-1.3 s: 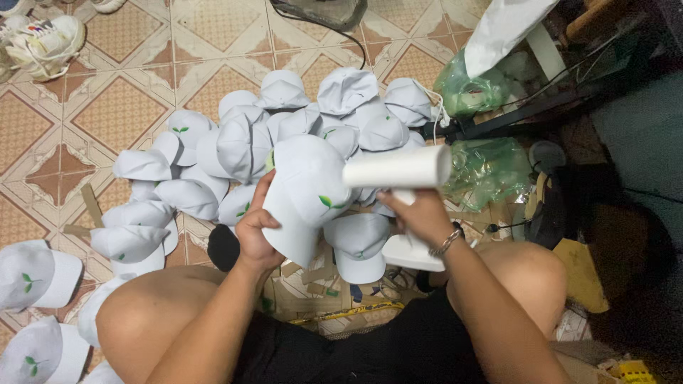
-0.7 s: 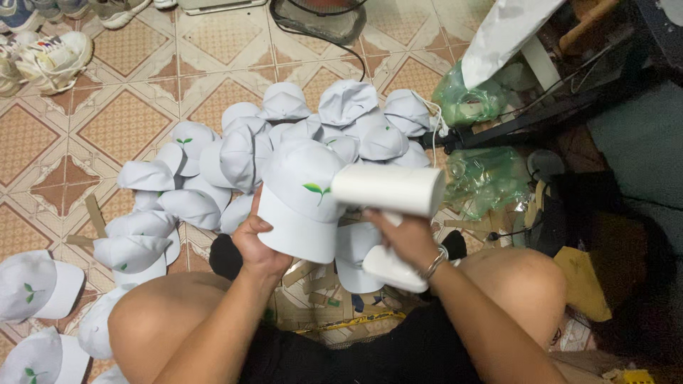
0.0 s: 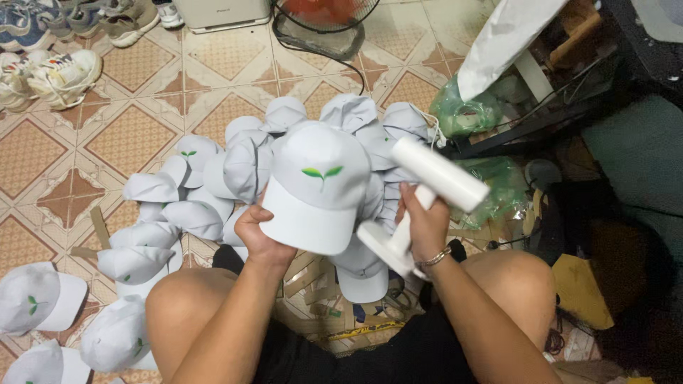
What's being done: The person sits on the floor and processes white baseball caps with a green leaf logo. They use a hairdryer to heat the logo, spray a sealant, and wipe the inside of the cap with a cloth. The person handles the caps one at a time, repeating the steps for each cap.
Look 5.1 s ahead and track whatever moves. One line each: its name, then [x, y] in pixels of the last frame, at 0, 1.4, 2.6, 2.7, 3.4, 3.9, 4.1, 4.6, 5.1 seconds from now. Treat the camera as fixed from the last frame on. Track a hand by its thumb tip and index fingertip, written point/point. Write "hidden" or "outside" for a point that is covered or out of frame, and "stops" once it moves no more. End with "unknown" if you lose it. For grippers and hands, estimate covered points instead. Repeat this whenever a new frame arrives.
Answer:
white baseball cap with green leaf logo: [316, 185] [329, 192] [323, 186] [320, 187] [319, 191] [311, 188] stops
white handheld steamer (hairdryer): [431, 186] [428, 195] [417, 201] [405, 213] [415, 205] [389, 221] [404, 204] [393, 214] [400, 206]
left hand: [263, 214]/[287, 170] [305, 218]/[317, 188] [320, 230]/[331, 217] [324, 228]/[332, 230] [318, 238]/[326, 235] [323, 242]/[325, 247] [325, 242]/[328, 246] [312, 235]/[319, 232] [286, 226]/[298, 192]
right hand: [402, 185]/[406, 195] [399, 196]/[396, 187] [393, 214]/[402, 233] [387, 227]/[388, 229] [391, 219]/[396, 205] [371, 231]/[379, 206] [379, 222]/[380, 212] [376, 228]/[383, 226] [377, 218]/[383, 209]

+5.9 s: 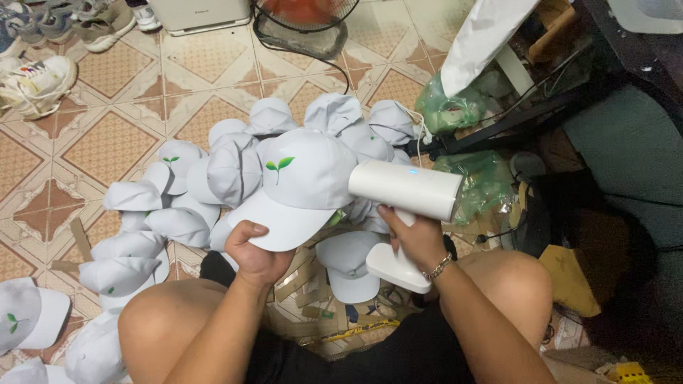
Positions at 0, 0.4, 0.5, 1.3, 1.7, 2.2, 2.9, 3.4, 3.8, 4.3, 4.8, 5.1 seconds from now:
white baseball cap with green leaf logo: [299, 185] [297, 190] [296, 191] [296, 194] [295, 192] [297, 188] [296, 194] [293, 202] [304, 198] [365, 221] [341, 194] [333, 186]
white handheld steamer (hairdryer): [403, 199] [393, 212] [386, 219] [394, 207] [401, 200] [400, 210] [411, 215] [413, 204] [429, 199] [436, 193] [426, 200] [399, 210]
green striped watermelon plush ball: hidden hidden hidden hidden hidden hidden hidden hidden hidden [317, 200] [300, 180] [298, 179]
left hand: [258, 230]/[280, 189] [260, 231]/[283, 191] [263, 231]/[283, 192] [284, 248]/[296, 229] [268, 241]/[283, 200] [247, 234]/[276, 188] [241, 237]/[270, 194] [235, 246]/[261, 207] [281, 270]/[291, 241] [330, 318]/[350, 256] [335, 243]/[326, 244] [328, 229]/[322, 226]
right hand: [378, 215]/[383, 227] [375, 223]/[377, 223] [369, 230]/[371, 212] [377, 222]/[382, 204] [377, 220]/[386, 236] [378, 223]/[381, 226] [384, 229]/[387, 232] [393, 226]/[398, 229] [406, 208]/[409, 210] [409, 204]/[399, 193] [404, 206]/[396, 199] [377, 227]/[386, 245]

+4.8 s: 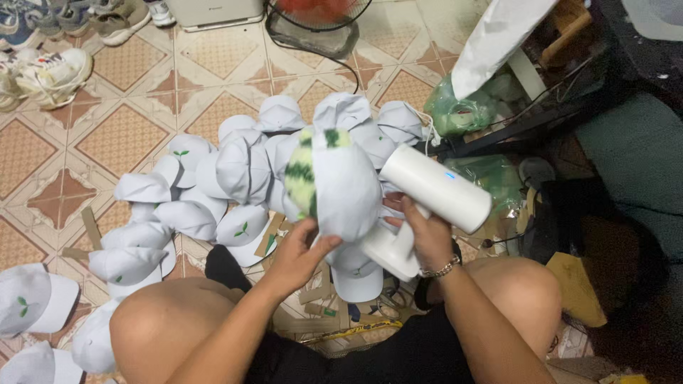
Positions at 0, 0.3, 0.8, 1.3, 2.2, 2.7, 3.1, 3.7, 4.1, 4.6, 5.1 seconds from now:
white baseball cap with green leaf logo: [345, 190] [336, 182] [330, 177] [339, 188] [334, 207] [316, 211] [312, 214] [299, 206] stops
white handheld steamer (hairdryer): [430, 197] [403, 207] [382, 221] [404, 201] [415, 196] [412, 203] [418, 195] [419, 198] [415, 202] [415, 194] [395, 215]
green striped watermelon plush ball: [304, 176] [302, 174] [296, 175] [305, 175] [308, 178] [292, 172] [326, 153] [310, 137] [304, 134] hidden hidden
left hand: [337, 239]/[329, 240] [331, 224]/[325, 221] [333, 234]/[321, 218] [334, 237]/[324, 224] [314, 226]/[323, 226] [284, 226]/[300, 223] [264, 227]/[290, 221] [249, 220]/[270, 210] [245, 211]/[266, 194] [245, 205]/[271, 194] [245, 197]/[277, 187]
right hand: [408, 203]/[400, 196] [381, 223]/[389, 241] [368, 236]/[374, 220] [374, 220]/[384, 239] [395, 213]/[404, 220] [396, 223]/[399, 225] [401, 218]/[407, 217] [403, 220]/[407, 220] [399, 225]/[400, 219] [397, 215]/[400, 219] [376, 231]/[380, 228]

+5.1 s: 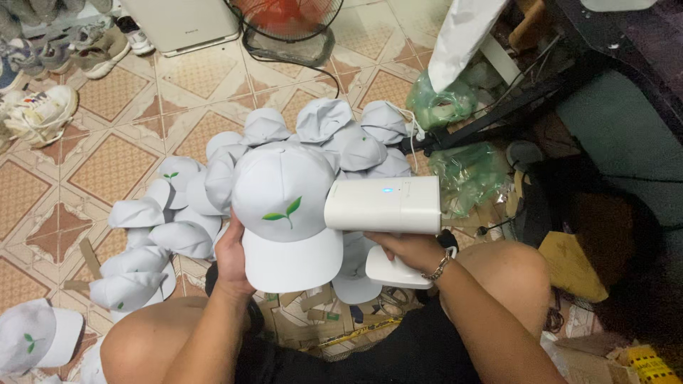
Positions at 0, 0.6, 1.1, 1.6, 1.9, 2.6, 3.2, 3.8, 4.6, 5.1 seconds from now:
white baseball cap with green leaf logo: [287, 213] [296, 207] [295, 208] [291, 192] [292, 199] [300, 204] [290, 209] [221, 196] [218, 199] [234, 200]
white handheld steamer (hairdryer): [384, 212] [374, 216] [385, 207] [389, 203] [367, 209] [384, 198] [383, 204] [348, 219] [302, 286] [292, 310]
left hand: [236, 208]/[266, 195] [246, 206]/[283, 195] [245, 206]/[282, 194] [315, 236]/[303, 211] [315, 240]/[307, 214] [306, 242]/[303, 214] [291, 241]/[289, 215] [221, 218]/[208, 200] [212, 226]/[202, 204] [205, 234]/[210, 197]
right hand: [367, 229]/[371, 227] [356, 232]/[366, 233] [362, 222]/[371, 230] [365, 217]/[374, 224] [347, 227]/[358, 204] [365, 211]/[375, 216] [363, 215]/[369, 216] [340, 241]/[344, 226] [314, 299]/[309, 276] [306, 310]/[300, 290]

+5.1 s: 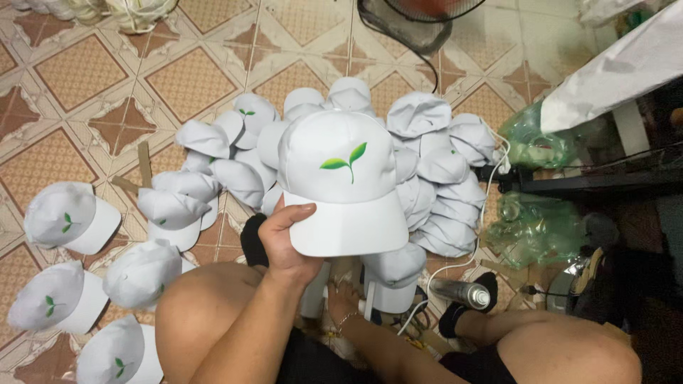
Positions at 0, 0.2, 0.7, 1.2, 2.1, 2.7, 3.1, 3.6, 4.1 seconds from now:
white baseball cap with green leaf logo: [341, 181] [350, 183] [335, 191] outside outside outside outside outside outside
white handheld steamer (hairdryer): [317, 290] [316, 285] [347, 279] [530, 368] outside outside outside outside [414, 381]
left hand: [306, 208]/[314, 168] [301, 210]/[323, 172] [255, 208]/[304, 182] outside/[304, 361] outside outside outside outside outside
right hand: [331, 296]/[331, 275] [340, 314]/[334, 278] [340, 300]/[371, 256] [444, 371]/[452, 319] outside outside/[358, 382] outside outside outside

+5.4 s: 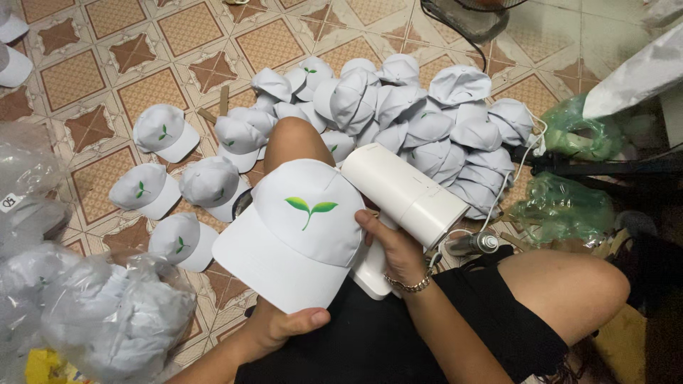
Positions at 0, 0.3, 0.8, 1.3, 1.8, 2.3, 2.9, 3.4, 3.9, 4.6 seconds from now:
white baseball cap with green leaf logo: [293, 231] [286, 231] [290, 236] [305, 197] [302, 182] [305, 188] [310, 186] [311, 184] [313, 189] [309, 190]
white handheld steamer (hairdryer): [401, 203] [398, 206] [417, 213] [447, 236] [425, 204] [420, 220] [421, 224] [437, 203] [425, 230] [429, 217]
left hand: [323, 316]/[323, 268] [300, 313]/[314, 270] [310, 325]/[320, 289] [341, 278]/[342, 245] [331, 254]/[335, 214] [335, 261]/[340, 222] [338, 261]/[338, 221] [337, 262]/[336, 227] [341, 267]/[342, 230] [336, 271]/[340, 245]
right hand: [359, 213]/[362, 199] [357, 218]/[359, 207] [386, 219]/[383, 211] [420, 243]/[417, 241] [394, 222]/[398, 228] [404, 229]/[404, 211] [400, 233]/[405, 216] [405, 222]/[410, 237] [401, 242]/[403, 224] [399, 236]/[397, 242]

